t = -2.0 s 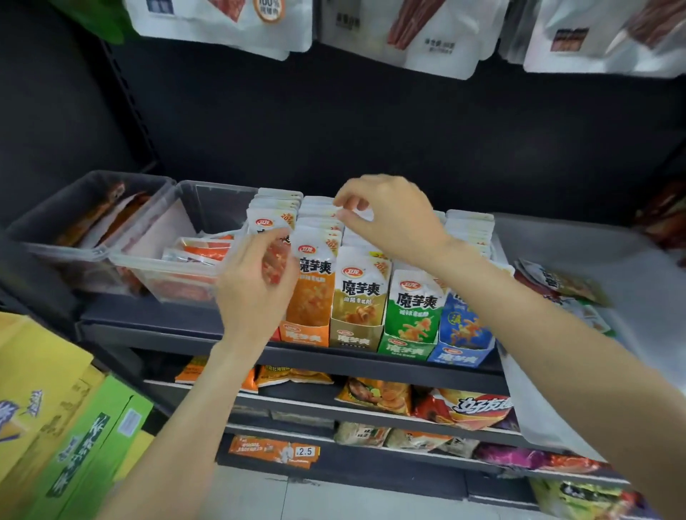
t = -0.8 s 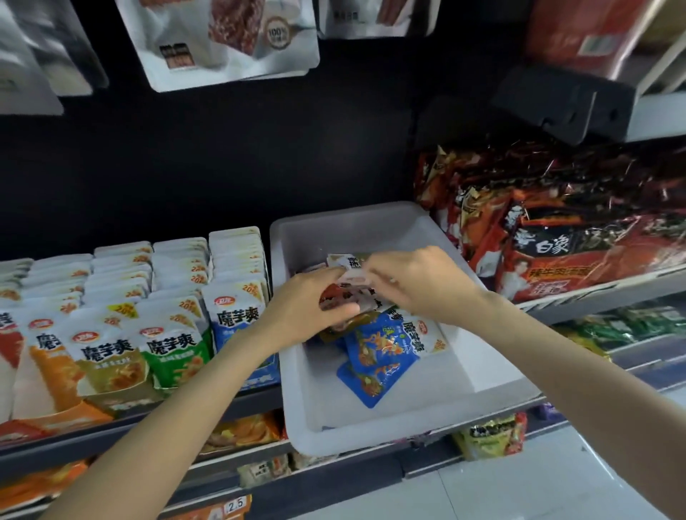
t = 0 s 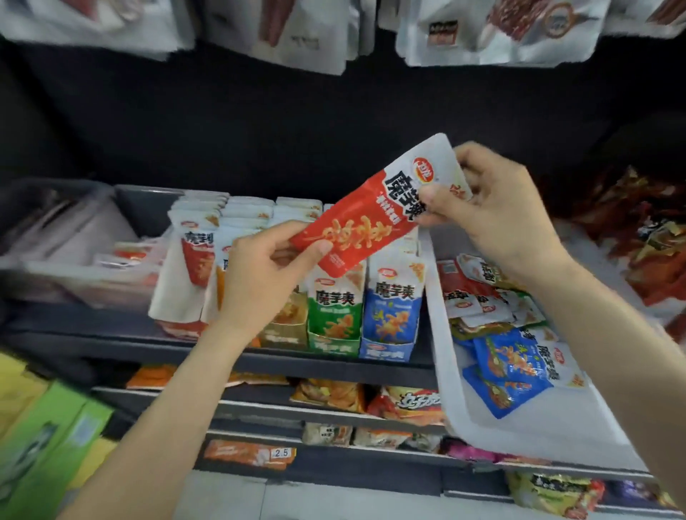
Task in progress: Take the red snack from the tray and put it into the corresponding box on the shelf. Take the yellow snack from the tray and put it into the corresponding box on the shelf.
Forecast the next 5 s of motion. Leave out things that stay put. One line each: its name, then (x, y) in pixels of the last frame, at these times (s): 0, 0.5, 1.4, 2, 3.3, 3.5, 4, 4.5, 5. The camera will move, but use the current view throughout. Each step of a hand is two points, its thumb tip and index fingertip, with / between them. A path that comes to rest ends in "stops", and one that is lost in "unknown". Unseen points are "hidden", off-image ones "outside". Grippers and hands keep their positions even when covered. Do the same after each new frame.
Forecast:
red snack packet: (384, 207) (156, 217) (193, 257) (193, 257) (193, 257) (193, 257) hidden hidden hidden
red snack packet: (465, 289) (465, 289) (465, 289) (458, 296) (322, 217) (207, 211) (182, 248) (191, 258) (189, 266)
left hand: (335, 243)/(333, 228) (156, 270)/(155, 249) (292, 257)/(306, 248) (472, 334)/(462, 311) (299, 235)/(289, 220) (198, 223)/(186, 215) (174, 239)/(152, 216) (173, 218)/(165, 197) (429, 264)/(438, 256)
right hand: (419, 187)/(423, 176) (177, 173)/(181, 165) (417, 227)/(411, 219) (458, 332)/(451, 298) (345, 198)/(351, 198) (234, 187)/(240, 185) (184, 207)/(173, 191) (204, 214)/(205, 198) (500, 266)/(495, 256)

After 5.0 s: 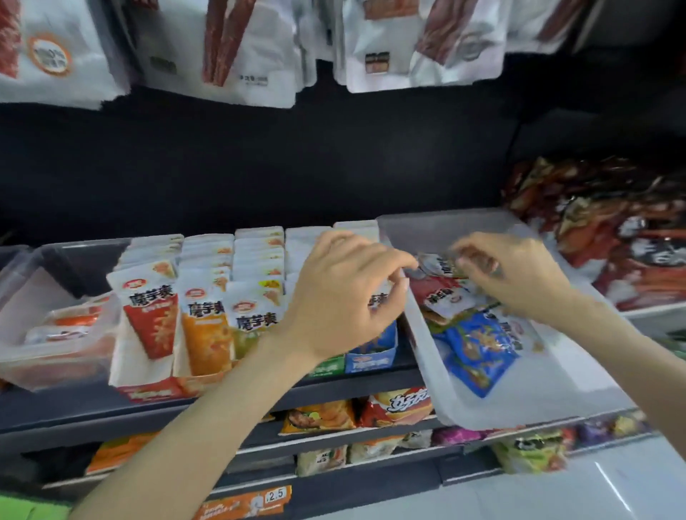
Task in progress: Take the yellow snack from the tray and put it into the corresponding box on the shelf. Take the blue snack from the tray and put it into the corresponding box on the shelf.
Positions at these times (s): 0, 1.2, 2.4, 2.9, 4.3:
red snack packet: (443, 296) (487, 269) (125, 280) (144, 318) (149, 311)
left hand: (402, 271)/(407, 263) (493, 279)/(482, 261) (112, 289)/(112, 288) (114, 291)/(108, 279) (475, 256)/(470, 247)
right hand: (458, 260)/(451, 252) (503, 240)/(510, 231) (113, 248)/(107, 225) (129, 285)/(133, 268) (500, 275)/(483, 268)

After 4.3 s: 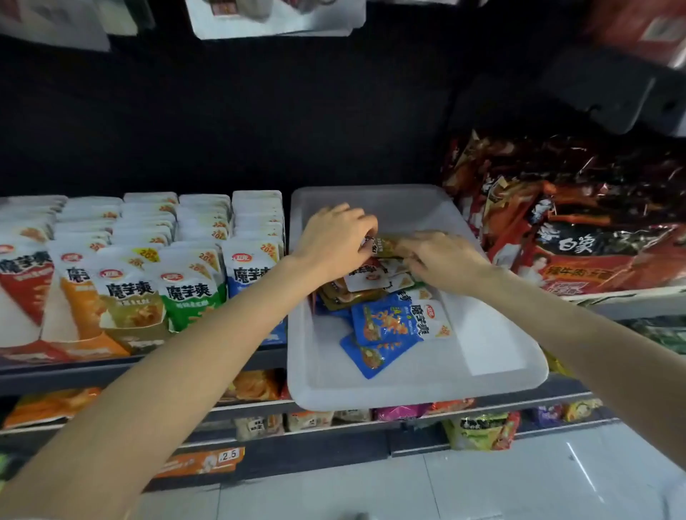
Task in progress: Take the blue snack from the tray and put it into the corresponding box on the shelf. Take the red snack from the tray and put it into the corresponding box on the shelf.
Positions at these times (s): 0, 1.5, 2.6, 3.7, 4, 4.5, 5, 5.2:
yellow snack packet: (362, 285) (379, 299) (302, 292) (120, 287) (122, 299) stops
left hand: (375, 234)/(376, 224) (399, 309)/(380, 261) (292, 254)/(270, 209) (121, 314)/(103, 285) (95, 287)/(85, 261) (291, 292)/(305, 281) (357, 323)/(377, 270) (352, 314)/(368, 279)
right hand: (408, 255)/(396, 248) (400, 309)/(389, 294) (307, 252)/(303, 218) (103, 259)/(111, 248) (135, 276)/(143, 267) (374, 288)/(376, 275) (403, 328)/(385, 292) (405, 327)/(385, 291)

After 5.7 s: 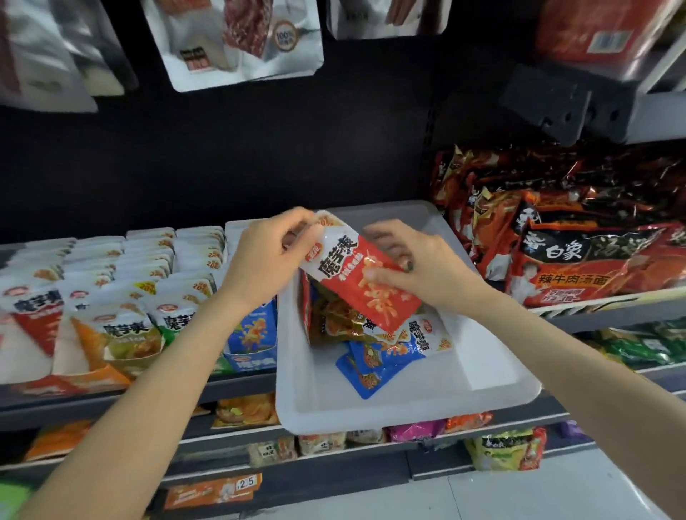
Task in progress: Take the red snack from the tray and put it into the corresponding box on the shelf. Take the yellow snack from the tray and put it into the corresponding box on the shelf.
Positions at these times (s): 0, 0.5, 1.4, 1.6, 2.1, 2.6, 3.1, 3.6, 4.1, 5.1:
red snack packet: (356, 272) (277, 274) (4, 315) (39, 319) stops
yellow snack packet: (354, 322) (354, 322) hidden hidden hidden (376, 320) (379, 293) (350, 285) (127, 264) (116, 336)
left hand: (320, 223)/(327, 227) (259, 310)/(248, 272) (10, 362)/outside (16, 367)/outside (24, 340)/(43, 323) (356, 312)/(365, 283) (377, 302)/(378, 271) (354, 293)/(351, 282) (104, 346)/(99, 331) (121, 340)/(128, 333)
right hand: (361, 274)/(361, 237) (271, 259)/(292, 227) (3, 274)/(22, 277) (22, 279)/(54, 274) (164, 286)/(154, 278) (392, 335)/(392, 312) (393, 286)/(391, 274) (363, 254)/(362, 245) (157, 235)/(162, 233) (141, 263)/(137, 254)

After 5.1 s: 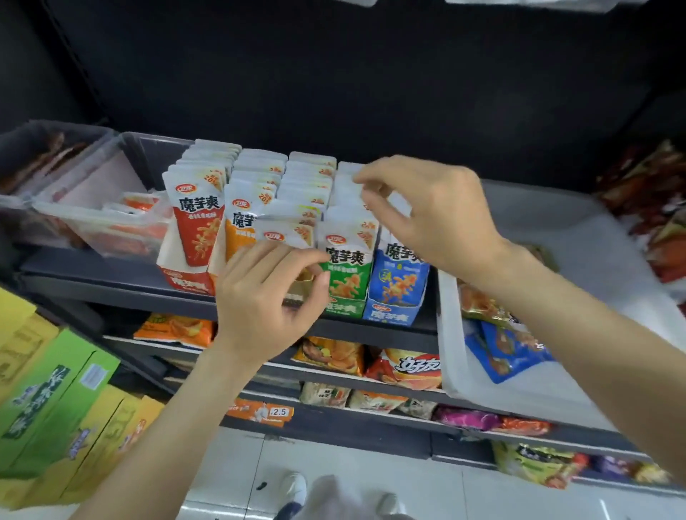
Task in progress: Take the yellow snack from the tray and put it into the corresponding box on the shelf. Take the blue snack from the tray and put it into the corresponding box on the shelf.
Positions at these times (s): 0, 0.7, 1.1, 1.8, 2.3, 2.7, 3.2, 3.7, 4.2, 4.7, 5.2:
yellow snack packet: (482, 306) (494, 301) (560, 276) (302, 229) (282, 252) (283, 258) stops
green snack packet: (517, 281) (517, 281) hidden hidden hidden hidden (514, 288) (512, 317) (595, 240) (473, 223) (353, 252)
left hand: (322, 260)/(321, 255) (522, 297)/(541, 251) (539, 268)/(572, 251) (266, 257)/(262, 238) (271, 258)/(258, 242) (272, 233)/(263, 212) (531, 280)/(532, 266) (488, 322)/(497, 294) (595, 229)/(594, 156) (437, 258)/(436, 237) (324, 301)/(336, 283)
right hand: (366, 187)/(358, 176) (523, 312)/(526, 292) (601, 256)/(617, 261) (324, 212)/(322, 200) (285, 236)/(270, 209) (357, 192)/(370, 184) (528, 303)/(515, 287) (534, 344)/(519, 316) (610, 233)/(612, 235) (491, 209)/(523, 177) (379, 239)/(405, 241)

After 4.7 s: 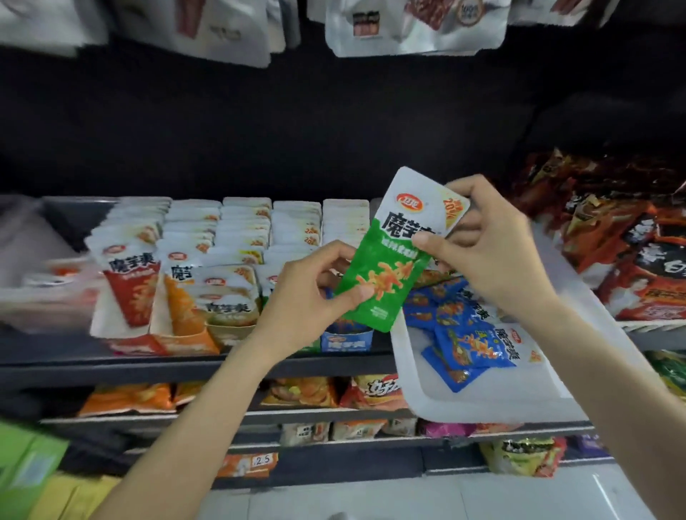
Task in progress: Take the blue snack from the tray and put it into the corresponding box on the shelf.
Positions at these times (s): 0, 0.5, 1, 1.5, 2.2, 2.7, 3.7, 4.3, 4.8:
green snack packet: (399, 249) (295, 291) (287, 297) stops
blue snack packet: (482, 345) (482, 345) (482, 345) (482, 345) (486, 340) (488, 337) (426, 233) (340, 299) (349, 291)
left hand: (374, 285)/(369, 267) (277, 343)/(285, 324) (297, 367)/(299, 330) (412, 331)/(418, 318) (482, 346)/(475, 319) (506, 336)/(479, 303) (328, 305)/(326, 290) (323, 339)/(323, 329) (381, 334)/(375, 310)
right hand: (412, 235)/(433, 204) (319, 274)/(342, 273) (297, 279)/(300, 273) (481, 283)/(483, 278) (499, 345)/(491, 313) (500, 339)/(489, 309) (454, 221)/(453, 216) (340, 266)/(342, 257) (453, 251)/(452, 240)

